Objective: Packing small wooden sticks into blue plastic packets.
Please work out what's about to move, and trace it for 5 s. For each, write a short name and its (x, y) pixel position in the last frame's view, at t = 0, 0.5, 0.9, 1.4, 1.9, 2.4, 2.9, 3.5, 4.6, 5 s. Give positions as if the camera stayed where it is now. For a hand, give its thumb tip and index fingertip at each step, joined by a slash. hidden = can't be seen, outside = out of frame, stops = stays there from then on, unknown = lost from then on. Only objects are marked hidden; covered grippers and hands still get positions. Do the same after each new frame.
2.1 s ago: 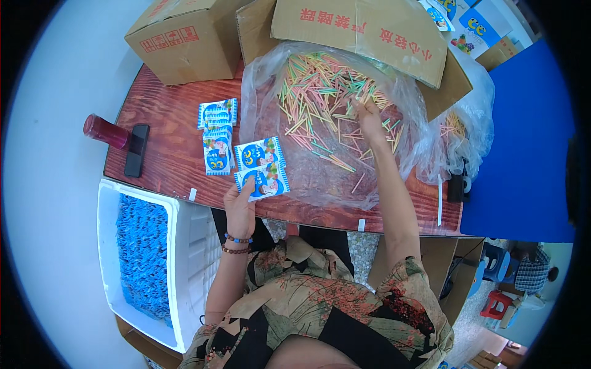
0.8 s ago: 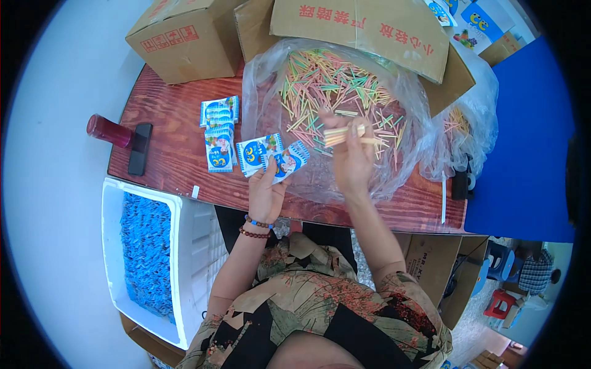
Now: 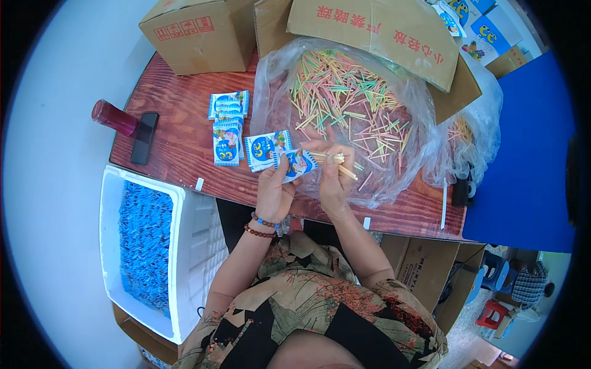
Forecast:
blue plastic packet: (295, 164) (294, 153) (279, 150) (246, 147) (231, 156) stops
bunch of colored sticks: (329, 160) (322, 153) (297, 151) hidden hidden hidden hidden hidden hidden hidden
left hand: (282, 156)/(291, 154) (279, 154)/(288, 145) (265, 154)/(278, 141) (242, 153)/(250, 139) (226, 164)/(226, 156) (238, 167)/(220, 155) (262, 155)/(250, 155) (259, 152)/(250, 158) (259, 148)/(262, 144) (257, 153)/(264, 150)
right hand: (328, 155)/(325, 150) (322, 146)/(310, 122) (300, 137)/(282, 118) (276, 141)/(273, 126) (247, 132)/(249, 138) (285, 118)/(286, 113) (286, 138)/(291, 134) (286, 136)/(291, 135) (283, 142)/(281, 147) (308, 151)/(305, 148)

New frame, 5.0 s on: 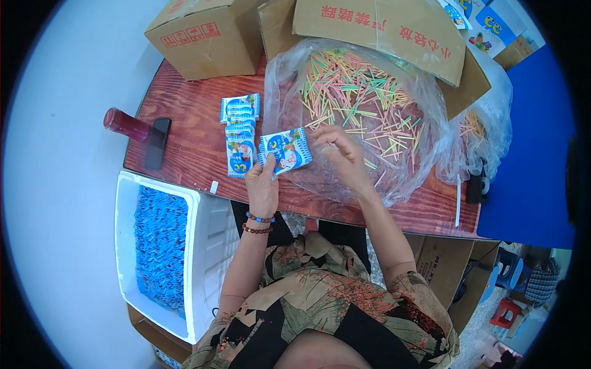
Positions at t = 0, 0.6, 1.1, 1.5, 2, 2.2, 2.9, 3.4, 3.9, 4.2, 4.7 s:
blue plastic packet: (285, 151) (286, 153) (285, 152) (287, 151) (287, 153) (285, 154) (306, 153) (303, 155) (303, 157) (297, 155) (285, 152)
bunch of colored sticks: hidden hidden hidden (401, 95) (392, 93) (388, 93) (365, 114) (341, 135) (333, 143) (323, 147) (308, 148)
left hand: (270, 156)/(277, 152) (272, 158)/(283, 155) (268, 160)/(277, 161) (269, 160)/(279, 163) (269, 163)/(278, 164) (267, 165)/(275, 165) (285, 151)/(294, 152) (286, 152)/(295, 147) (289, 152)/(297, 147) (283, 151)/(293, 143) (275, 155)/(287, 141)
right hand: (320, 152)/(317, 149) (326, 165)/(315, 154) (409, 100)/(406, 83) (405, 100)/(405, 92) (393, 98)/(392, 91) (381, 97)/(377, 94) (364, 108)/(352, 110) (340, 130)/(330, 125) (336, 131)/(313, 125) (316, 139)/(300, 119) (300, 139)/(288, 119)

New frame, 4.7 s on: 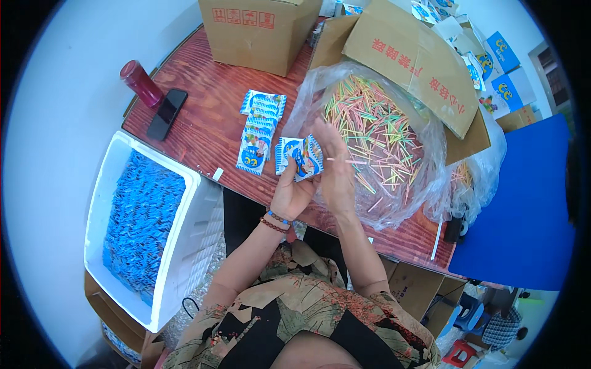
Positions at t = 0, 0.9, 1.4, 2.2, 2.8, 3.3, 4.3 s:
blue plastic packet: (307, 158) (253, 157) stops
blue plastic packet: (294, 151) (294, 151) (294, 151) (302, 155) (300, 151) (302, 151) (310, 162)
left hand: (291, 158)/(303, 149) (244, 170)/(228, 158) (266, 170)/(251, 155) (290, 165)/(277, 152) (290, 146)/(280, 146) (292, 141)/(293, 139) (284, 155)/(293, 153)
right hand: (327, 149)/(317, 128) (265, 145)/(267, 147) (342, 148)/(345, 139) (311, 151)/(316, 149) (318, 143)/(316, 142) (322, 142)/(319, 141) (321, 178)/(322, 164)

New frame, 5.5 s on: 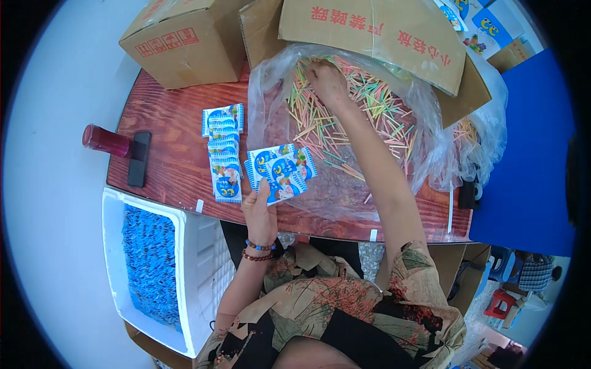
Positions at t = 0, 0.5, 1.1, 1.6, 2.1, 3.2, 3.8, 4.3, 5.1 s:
blue plastic packet: (282, 180) (279, 181) (282, 182) (285, 183) (293, 172) (293, 177) (274, 176) (258, 186) (227, 187)
bunch of colored sticks: hidden hidden (327, 71) (338, 90) (340, 116) (320, 168) hidden hidden hidden
left hand: (261, 184)/(271, 180) (259, 184)/(268, 179) (263, 185)/(272, 181) (266, 186)/(275, 182) (268, 171)/(277, 169) (272, 169)/(285, 162) (257, 173)/(272, 159) (255, 186)/(253, 172) (234, 191)/(209, 181)
right hand: (307, 75)/(309, 71) (296, 70)/(304, 64) (321, 70)/(317, 70) (330, 89)/(325, 87) (351, 103)/(345, 100) (323, 164)/(311, 150) (286, 181)/(291, 161) (268, 176)/(264, 172) (281, 150)/(288, 139)

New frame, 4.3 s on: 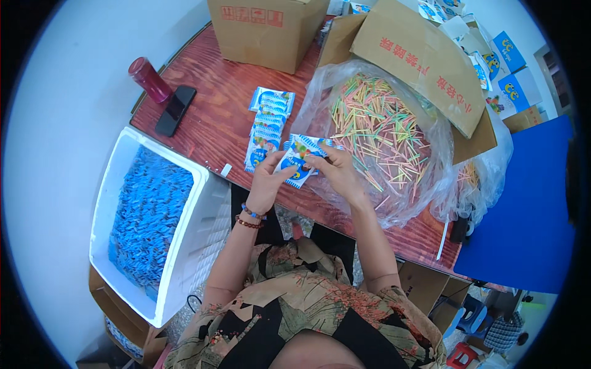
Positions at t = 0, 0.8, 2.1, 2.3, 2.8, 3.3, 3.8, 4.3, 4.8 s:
blue plastic packet: (297, 163) (261, 160) stops
blue plastic packet: (328, 160) (322, 160) (317, 170) (318, 172) (314, 162) (317, 176) (314, 169) (317, 178) (306, 177)
left hand: (291, 165)/(292, 153) (264, 167)/(244, 149) (310, 164)/(313, 157) (310, 165)/(313, 161) (300, 160)/(307, 158) (310, 167)/(315, 163) (306, 166)/(313, 165) (304, 170)/(313, 170) (291, 171)/(300, 171)
right hand: (310, 156)/(306, 154) (320, 143)/(328, 136) (334, 166)/(332, 169) (333, 167)/(330, 169) (342, 175)/(341, 167) (330, 176)/(331, 181) (332, 193)/(334, 175) (331, 193)/(329, 187) (346, 114)/(353, 113)

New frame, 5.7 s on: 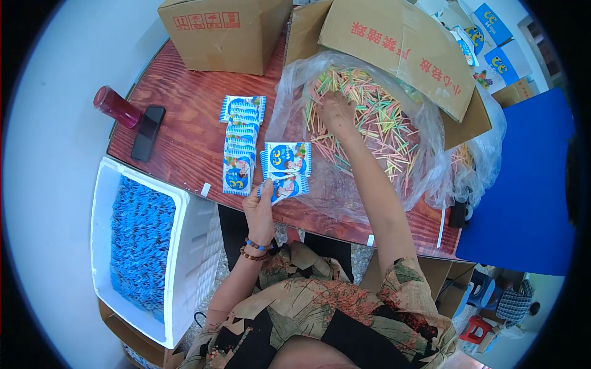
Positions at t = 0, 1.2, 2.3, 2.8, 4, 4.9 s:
blue plastic packet: (284, 188) (286, 188) (300, 169) (300, 171) (297, 167) (238, 180)
bunch of colored sticks: hidden (348, 121) (364, 143) (350, 168) hidden hidden
left hand: (267, 182)/(277, 180) (270, 185)/(278, 181) (282, 166)/(292, 165) (288, 165)/(299, 161) (274, 171)/(285, 157) (241, 186)/(222, 171)
right hand: (321, 106)/(331, 99) (341, 121)/(340, 116) (374, 134)/(370, 131) (359, 161)/(348, 155) (309, 164)/(302, 160) (303, 147)/(307, 145)

